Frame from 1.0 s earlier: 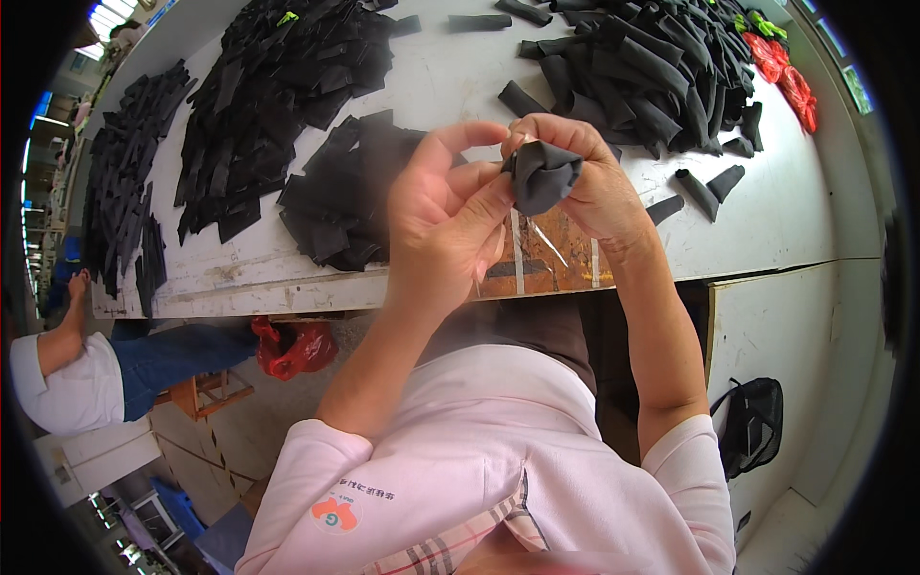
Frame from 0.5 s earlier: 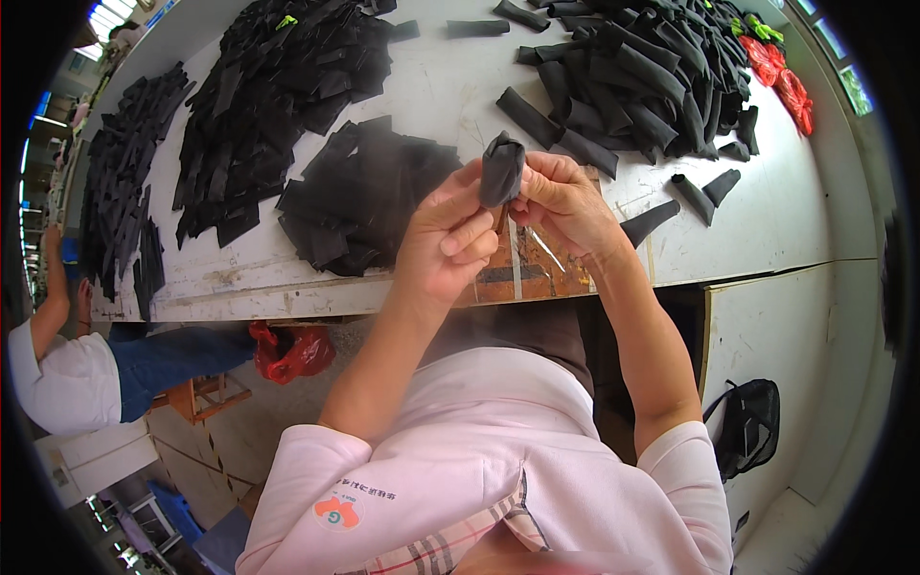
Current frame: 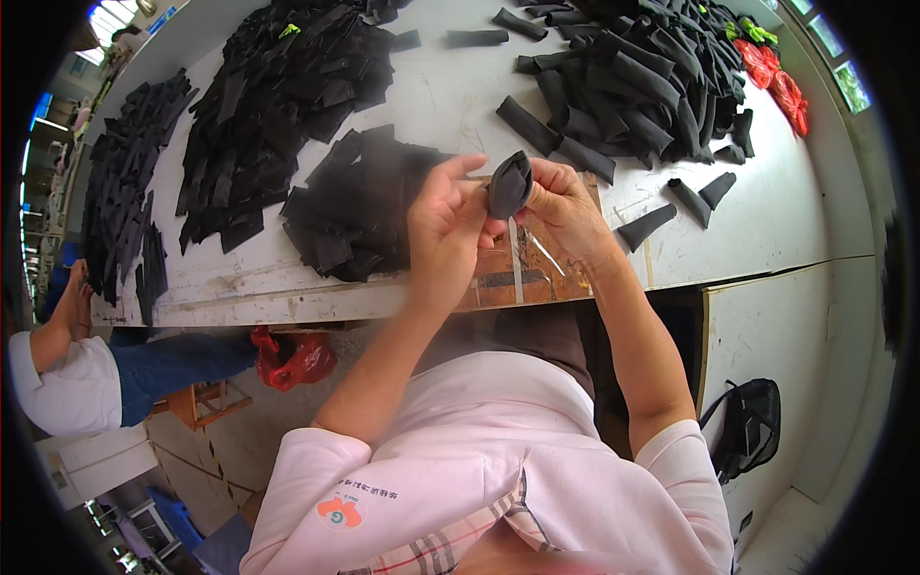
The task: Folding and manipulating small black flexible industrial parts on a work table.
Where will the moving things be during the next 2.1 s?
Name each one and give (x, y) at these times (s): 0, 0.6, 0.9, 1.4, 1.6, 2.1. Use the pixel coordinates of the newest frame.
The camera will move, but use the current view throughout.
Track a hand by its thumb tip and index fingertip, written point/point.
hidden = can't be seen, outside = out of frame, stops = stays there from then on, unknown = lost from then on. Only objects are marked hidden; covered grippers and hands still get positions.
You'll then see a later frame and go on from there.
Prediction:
black fabric sleeve: (509, 185) (507, 178) (514, 175) (523, 183) stops
left hand: (501, 195)/(488, 162) (502, 191)/(501, 180) (536, 197)/(533, 185) (526, 199)/(527, 184) (529, 185)/(534, 168) (513, 168)/(522, 158)
right hand: (518, 174)/(512, 202) (504, 211)/(519, 208) (505, 216)/(515, 220) (502, 218)/(506, 227) (506, 219)/(511, 223) (500, 221)/(514, 219)

